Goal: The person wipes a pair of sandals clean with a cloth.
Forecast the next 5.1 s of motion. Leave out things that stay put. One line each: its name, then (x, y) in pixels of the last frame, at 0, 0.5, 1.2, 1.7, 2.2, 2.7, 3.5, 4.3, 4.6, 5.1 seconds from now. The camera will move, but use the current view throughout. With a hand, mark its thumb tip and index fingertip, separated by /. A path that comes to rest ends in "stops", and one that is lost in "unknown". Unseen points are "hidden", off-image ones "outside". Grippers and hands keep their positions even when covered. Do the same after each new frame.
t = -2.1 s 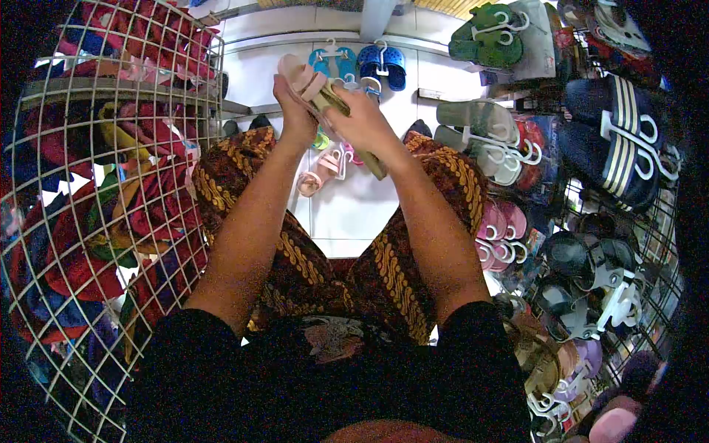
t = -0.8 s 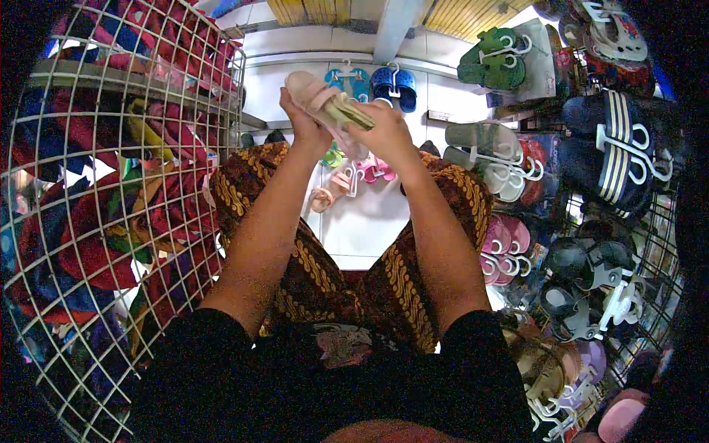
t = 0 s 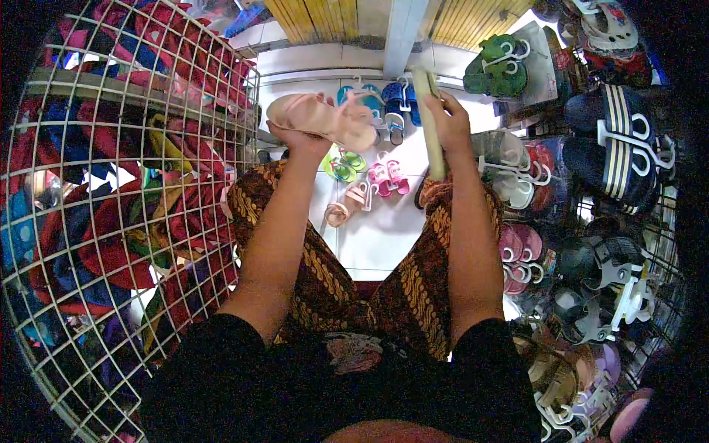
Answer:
pale pink strappy sandal: (321, 120) (321, 118) (314, 112) (323, 150) (395, 249) (407, 269) (398, 275) (392, 276) (392, 265) (388, 271)
folded yellow-green cloth: (429, 122) (371, 135) (343, 133) (377, 209) (425, 307) (420, 313) (412, 315) (411, 311) (412, 298) (425, 369)
left hand: (267, 119)/(308, 94) (264, 116)/(303, 91) (269, 109)/(311, 88) (257, 139)/(306, 113) (331, 215)/(401, 213) (361, 223)/(425, 231) (351, 231)/(423, 241) (336, 226)/(406, 235) (343, 227)/(411, 233) (343, 208)/(406, 224)
right hand: (424, 98)/(428, 94) (370, 153)/(379, 132) (341, 154)/(348, 129) (380, 250)/(391, 192) (417, 340)/(446, 317) (409, 360)/(422, 330) (400, 363)/(412, 328) (403, 358)/(412, 325) (397, 350)/(411, 318) (434, 416)/(434, 381)

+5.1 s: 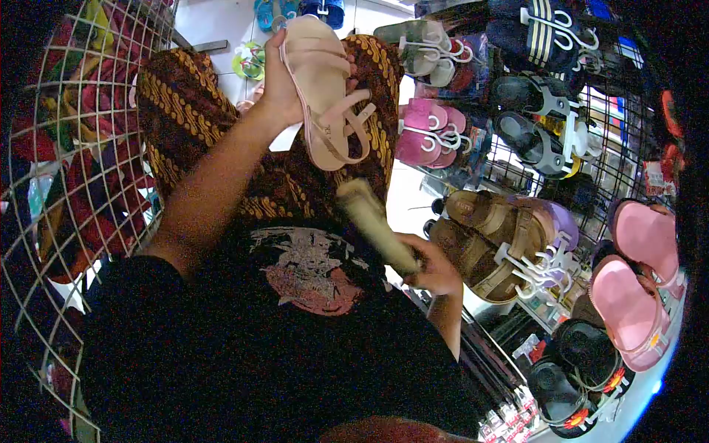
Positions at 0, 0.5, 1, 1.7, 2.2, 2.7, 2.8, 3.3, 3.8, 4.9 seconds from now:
pale pink strappy sandal: (323, 94) (337, 144) (331, 130) (342, 119) (342, 110) (325, 107) (318, 111) (322, 143) (322, 149) (322, 142)
folded yellow-green cloth: (377, 225) (364, 186) (352, 181) (356, 159) (355, 143) (344, 157) (385, 137) (387, 110) (404, 121) (401, 118)
left hand: (279, 28)/(344, 44) (334, 73)/(382, 90) (329, 63)/(365, 73) (319, 64)/(366, 62) (319, 54)/(364, 57) (311, 39)/(349, 47) (314, 27)/(363, 37) (347, 72)/(379, 102) (384, 119)/(394, 116) (372, 105)/(376, 110)
right hand: (402, 284)/(390, 238) (381, 231)/(383, 196) (358, 227)/(366, 192) (356, 202)/(370, 164) (346, 182)/(362, 144) (359, 213)/(362, 175) (386, 198)/(399, 160) (380, 155)/(424, 111) (391, 142)/(418, 132) (388, 135)/(411, 128)

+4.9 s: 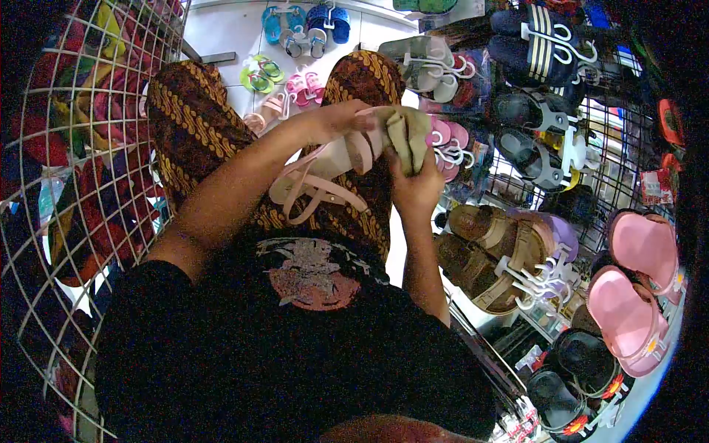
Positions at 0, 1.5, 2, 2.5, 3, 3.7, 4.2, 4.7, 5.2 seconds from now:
pale pink strappy sandal: (330, 159) (331, 116) (318, 136) (311, 141) (324, 129) (335, 130) (344, 114) (297, 112) (260, 107)
folded yellow-green cloth: (405, 136) (414, 132) (410, 125) (412, 128) (443, 157) (372, 136) (374, 131) (334, 136) (337, 74)
left hand: (378, 125)/(381, 128) (311, 41)/(354, 53) (330, 71)/(342, 85) (321, 117)/(313, 94) (334, 91)/(336, 75) (337, 112)/(321, 108) (352, 179)/(364, 104) (309, 93)/(305, 50) (301, 90)/(300, 58)
right hand: (392, 153)/(415, 146) (402, 146)/(420, 144) (402, 143)/(422, 137) (401, 144)/(425, 138) (455, 141)/(422, 146) (391, 118)/(359, 108) (391, 106)/(363, 92) (344, 119)/(309, 121) (320, 123)/(361, 71)

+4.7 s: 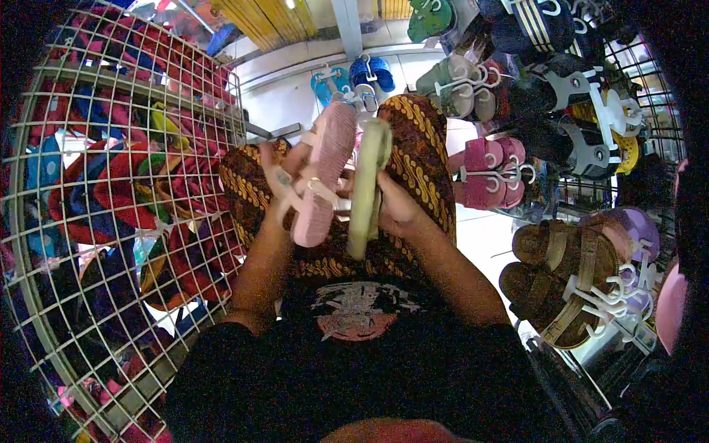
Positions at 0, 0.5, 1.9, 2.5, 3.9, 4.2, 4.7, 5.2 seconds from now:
pale pink strappy sandal: (323, 174) (308, 173) (292, 167) (290, 170) (377, 229) (372, 227) (327, 181) (337, 181)
folded yellow-green cloth: (369, 186) (334, 135) (319, 144) (301, 163) (406, 225) (400, 225) (437, 192) (434, 189)
left hand: (320, 157)/(319, 118) (339, 151)/(329, 123) (265, 127)/(305, 108) (267, 134)/(305, 118) (376, 183)/(400, 189) (365, 183)/(398, 196) (299, 146)/(342, 142) (310, 141)/(340, 133)
right hand: (372, 168)/(344, 178) (334, 180)/(353, 124) (320, 169)/(333, 127) (308, 191)/(315, 151) (408, 263)/(410, 228) (401, 261)/(404, 227) (419, 217)/(442, 190) (422, 215)/(446, 185)

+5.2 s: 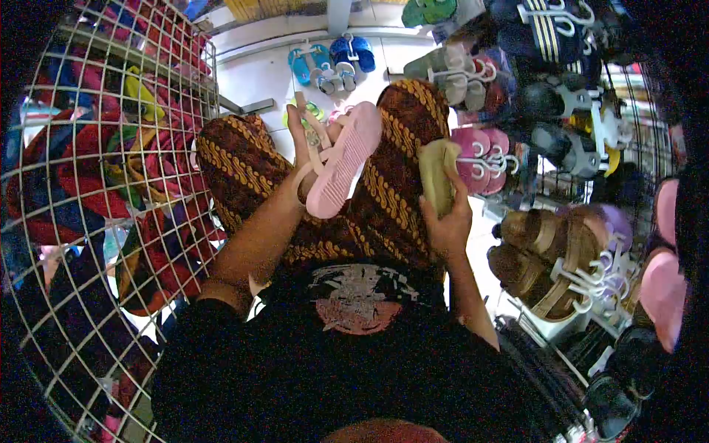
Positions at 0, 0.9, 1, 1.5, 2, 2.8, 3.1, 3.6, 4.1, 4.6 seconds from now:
pale pink strappy sandal: (342, 161) (389, 212) (381, 218) (386, 208) (381, 208) (375, 203) (379, 204) (359, 185) (372, 193) (374, 194)
folded yellow-green cloth: (438, 174) (432, 178) (405, 207) (429, 179) (408, 211) (421, 229) (420, 230) (449, 194) (436, 171) (425, 173)
left hand: (318, 115)/(348, 110) (378, 173)/(406, 170) (367, 165)/(405, 182) (372, 163)/(402, 172) (366, 159)/(399, 172) (356, 162)/(383, 177) (363, 155)/(399, 167) (331, 129)/(373, 134) (385, 185)/(388, 178) (394, 192)/(394, 185)
right hand: (425, 198)/(449, 170) (423, 208)/(437, 174) (410, 244)/(411, 204) (420, 208)/(433, 174) (412, 238)/(415, 196) (422, 242)/(410, 207) (424, 234)/(413, 203) (470, 165)/(444, 158) (418, 181)/(445, 158) (411, 188)/(434, 167)

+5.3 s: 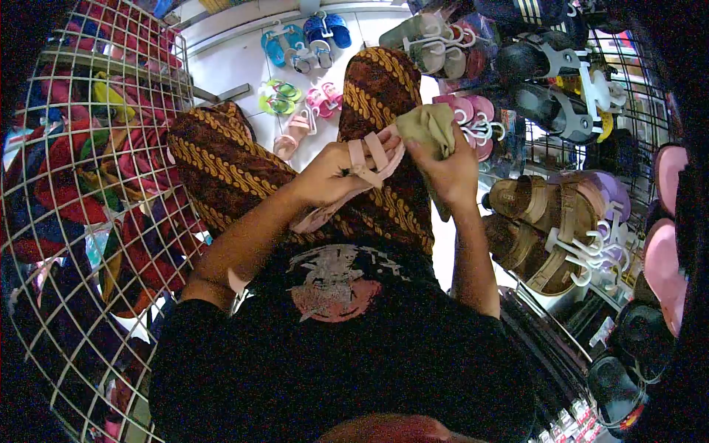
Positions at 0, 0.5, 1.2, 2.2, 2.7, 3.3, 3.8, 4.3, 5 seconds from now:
pale pink strappy sandal: (357, 179) (356, 177) (350, 175) (287, 130) (269, 117) (259, 107) (270, 105) (274, 106) (288, 101)
folded yellow-green cloth: (429, 133) (429, 132) (419, 121) (430, 139) (367, 67) (293, 117) (303, 93) (308, 103) (324, 81)
left hand: (374, 186)/(391, 166) (359, 180)/(368, 173) (355, 169)/(358, 162) (288, 90)/(301, 87) (262, 71)/(287, 55) (241, 69)/(263, 61) (246, 70)/(263, 59) (260, 72)/(269, 74) (279, 71)/(278, 68)
right hand: (408, 149)/(439, 123) (411, 137)/(430, 117) (404, 126)/(421, 112) (432, 109)/(410, 116) (372, 40)/(366, 48) (275, 106)/(282, 104) (289, 109)/(295, 112) (297, 101)/(290, 118) (321, 60)/(303, 80)

